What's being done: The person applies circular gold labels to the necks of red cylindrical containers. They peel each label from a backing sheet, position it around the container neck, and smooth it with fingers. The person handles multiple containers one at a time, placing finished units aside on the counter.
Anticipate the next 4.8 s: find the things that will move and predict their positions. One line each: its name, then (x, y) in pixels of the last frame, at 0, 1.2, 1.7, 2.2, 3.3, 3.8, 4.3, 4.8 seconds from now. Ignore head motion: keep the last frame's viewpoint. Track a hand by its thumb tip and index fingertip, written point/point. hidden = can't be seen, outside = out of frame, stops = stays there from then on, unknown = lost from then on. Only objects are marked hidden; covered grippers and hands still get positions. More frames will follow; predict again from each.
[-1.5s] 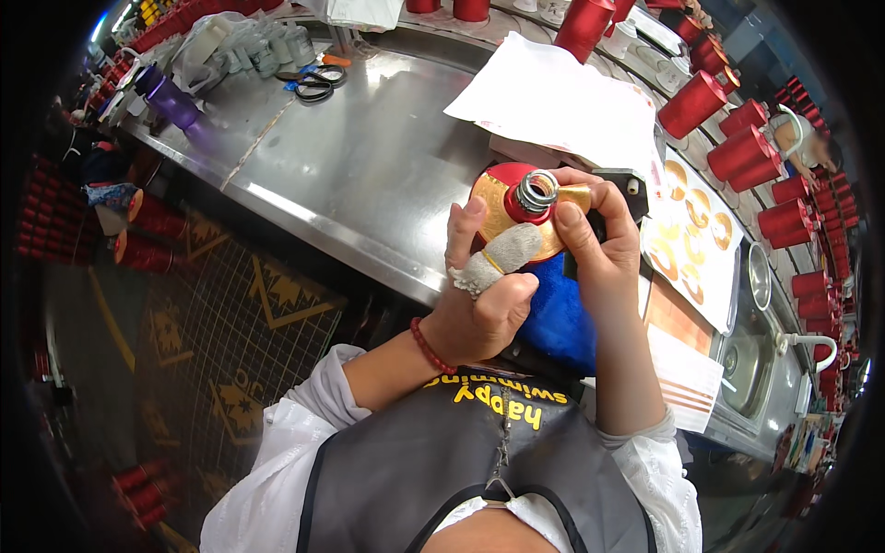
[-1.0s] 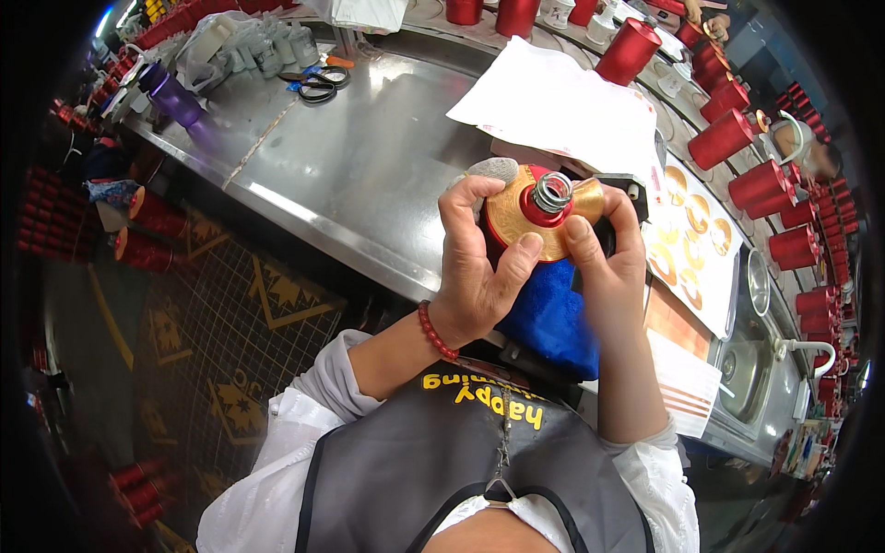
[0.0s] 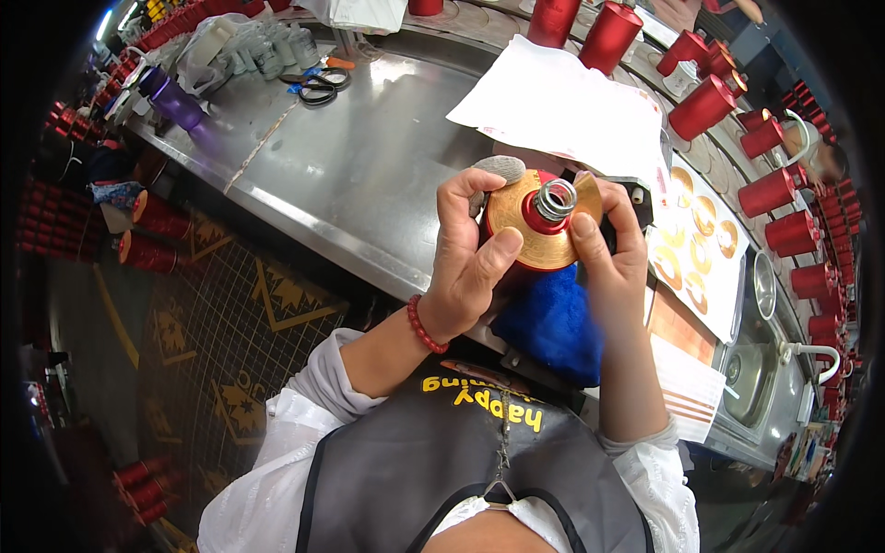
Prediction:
red cylindrical bottle: (532, 231) (501, 212) (501, 216) (478, 219) (496, 217) (497, 216) (492, 214) (492, 206)
gold ring label: (536, 235) (499, 200) (503, 216) (483, 205) (501, 206) (502, 209) (497, 208) (500, 201)
green scraper with black grip: (606, 235) (574, 229) (577, 207) (557, 272) (568, 229) (569, 229) (563, 231) (580, 247)
left hand: (516, 239)/(498, 172) (520, 282)/(511, 244) (513, 275)/(490, 251) (437, 216)/(435, 160) (494, 217)/(476, 146) (496, 268)/(473, 197) (513, 260)/(469, 140) (499, 243)/(464, 144)
right hand: (571, 218)/(573, 204) (531, 216)/(549, 190) (545, 196)/(550, 193) (554, 227)/(538, 206) (534, 219)/(544, 168) (540, 220)/(548, 171) (555, 233)/(561, 212) (558, 250)/(571, 233)

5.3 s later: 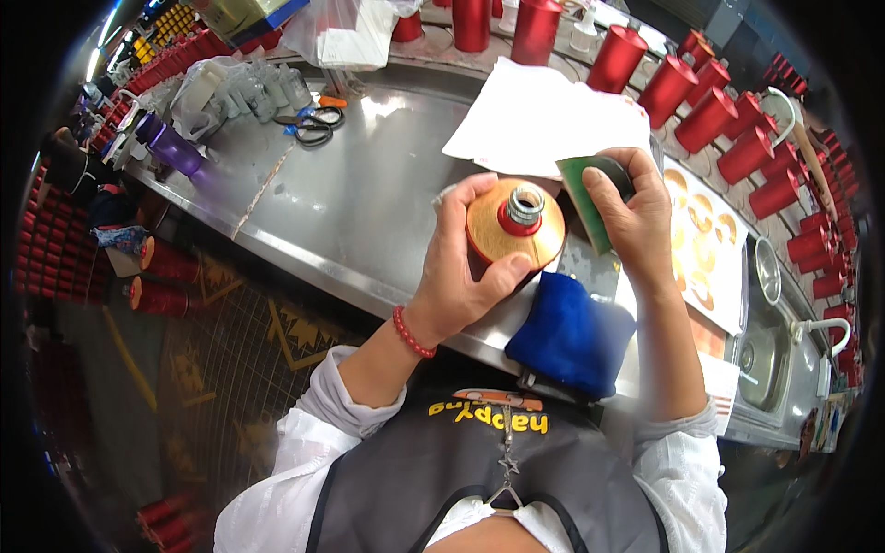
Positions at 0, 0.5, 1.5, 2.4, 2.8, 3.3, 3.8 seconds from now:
red cylindrical bottle: (512, 238) (520, 243) (507, 247) (510, 248) (510, 249) (506, 257) (513, 246)
gold ring label: (514, 238) (523, 249) (512, 254) (514, 251) (515, 254) (515, 261) (511, 254)
green scraper with black grip: (592, 196) (549, 180) (530, 177) (505, 170) (495, 166) (483, 180) (556, 182)
left hand: (525, 261)/(489, 184) (535, 291)/(488, 180) (521, 287)/(501, 192) (509, 276)/(508, 195) (502, 273)/(517, 192) (490, 272)/(523, 196) (483, 268)/(516, 200)
right hand: (587, 173)/(594, 160) (543, 171)/(542, 150) (520, 173)/(511, 149) (483, 166)/(476, 148) (474, 168)/(466, 147) (466, 178)/(449, 164) (549, 174)/(549, 162)

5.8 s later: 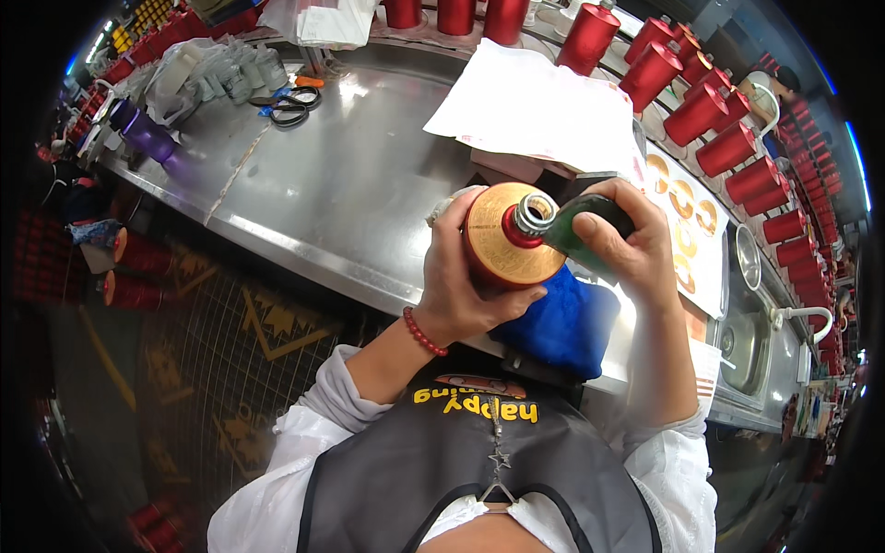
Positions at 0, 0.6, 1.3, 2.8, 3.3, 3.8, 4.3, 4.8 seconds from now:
red cylindrical bottle: (509, 243) (520, 257) (588, 295) (623, 265) stops
gold ring label: (512, 245) (525, 262) hidden (637, 209) (638, 209) hidden hidden hidden
green scraper with black grip: (586, 231) (487, 139) (632, 310) hidden hidden hidden hidden hidden
clear printed decal: hidden hidden hidden (631, 145) (647, 143) (687, 165) (618, 142) (683, 149)
left hand: (535, 285)/(476, 190) (531, 320)/(500, 206) (628, 233)/(600, 215) (638, 243)/(607, 203) (639, 243)/(609, 203) (619, 299)/(596, 217) (606, 313)/(594, 233) (591, 344)/(606, 253)
right hand: (576, 223)/(580, 209) (480, 147)/(481, 136) (626, 311)/(637, 264) (665, 141)/(651, 133) (660, 125)/(669, 127) (714, 141)/(718, 141) (618, 107)/(623, 106) (708, 131)/(717, 133)

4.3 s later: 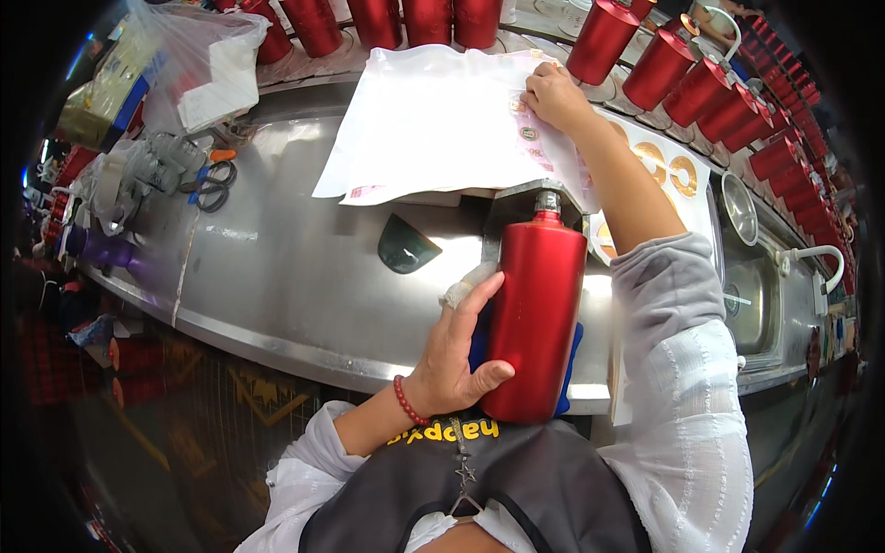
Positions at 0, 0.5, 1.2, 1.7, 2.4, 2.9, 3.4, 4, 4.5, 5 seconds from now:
red cylindrical bottle: (534, 315) (536, 310) (539, 328) (541, 331) (543, 320) (543, 318) (543, 316) (541, 314) (534, 313) (515, 339)
green scraper with black grip: hidden hidden hidden (704, 306) (771, 343) (762, 332) hidden hidden hidden hidden
clear printed decal: (531, 131) (588, 138) (546, 315) (577, 351) (675, 372) (670, 355) (705, 312) (703, 226) (687, 221) (698, 222)
left hand: (517, 379)/(494, 275) (522, 394)/(506, 305) (531, 391)/(506, 285) (512, 411)/(508, 310) (524, 406)/(537, 392) (523, 407)/(539, 394) (521, 404)/(537, 389) (521, 405)/(519, 387) (540, 261)/(517, 222) (511, 257)/(542, 267)
right hand: (522, 91)/(529, 88) (623, 104)/(639, 102) (567, 247)/(587, 237) (656, 322)/(671, 307) (741, 372)/(750, 357) (735, 363)/(745, 346) (758, 311)/(757, 304) (744, 202)/(744, 200) (698, 216)/(709, 221) (729, 222)/(729, 216)

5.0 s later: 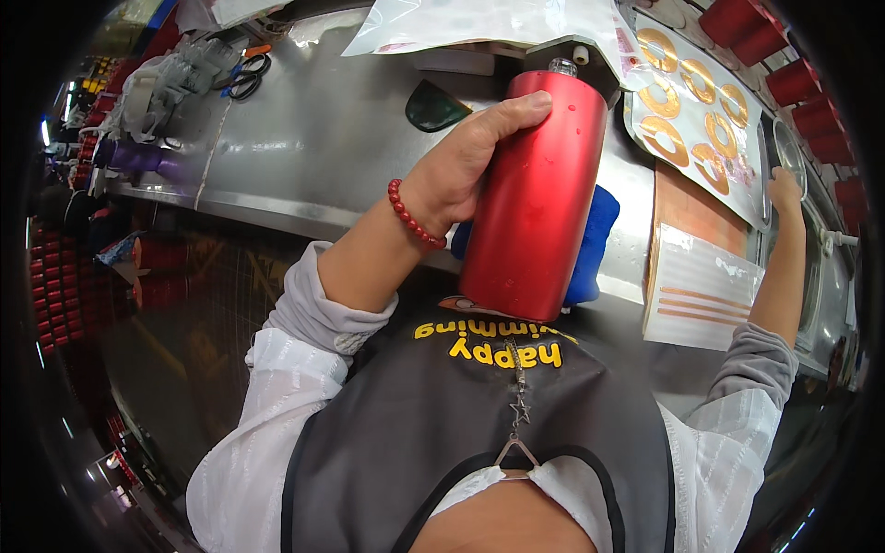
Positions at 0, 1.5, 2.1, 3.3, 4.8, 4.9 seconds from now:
red cylindrical bottle: (534, 194) (369, 150) (365, 152) (364, 144) (355, 145) (354, 147)
gold ring label: hidden (366, 138) (360, 142) (358, 139) (349, 142) (348, 144)
green scraper with black grip: hidden (438, 136) (434, 142) (441, 143) (402, 209) (404, 205)
left hand: (531, 96)/(567, 121) (347, 186)/(301, 119) (328, 181)/(302, 118) (324, 177)/(298, 134) (354, 187)/(302, 132) (353, 186)/(304, 137)
right hand: (773, 177)/(774, 172) (392, 177)/(404, 69) (389, 178)/(402, 73) (406, 163)/(403, 82) (415, 192)/(397, 143) (419, 188)/(403, 137)

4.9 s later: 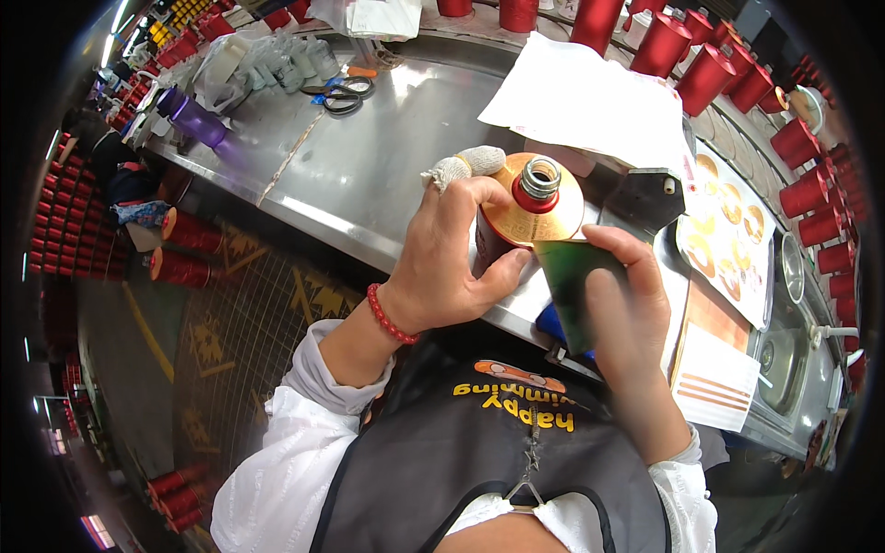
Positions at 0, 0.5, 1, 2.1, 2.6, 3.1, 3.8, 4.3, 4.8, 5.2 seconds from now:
red cylindrical bottle: (526, 218) (528, 219) (526, 219) (527, 221) (523, 225) (519, 229) (514, 221) (514, 221) (514, 221) (484, 190)
gold ring label: (532, 216) (538, 218) (538, 221) (534, 224) (533, 225) (545, 215) (557, 207) (591, 195) (631, 133) (630, 129)
green scraper with black grip: (577, 283) (593, 249) (588, 253) (588, 262) hidden hidden (597, 135) (639, 170) hidden hidden
left hand: (517, 252)/(500, 194) (523, 244)/(513, 225) (519, 249)/(512, 235) (508, 250)/(508, 238) (509, 250)/(508, 240) (487, 199)/(484, 190) (589, 87)/(589, 67) (597, 105)/(603, 80) (534, 259)/(490, 129) (492, 189)/(459, 122)
right hand: (594, 273)/(589, 229) (571, 273)/(552, 236) (558, 281)/(539, 245) (557, 283)/(536, 249) unknown

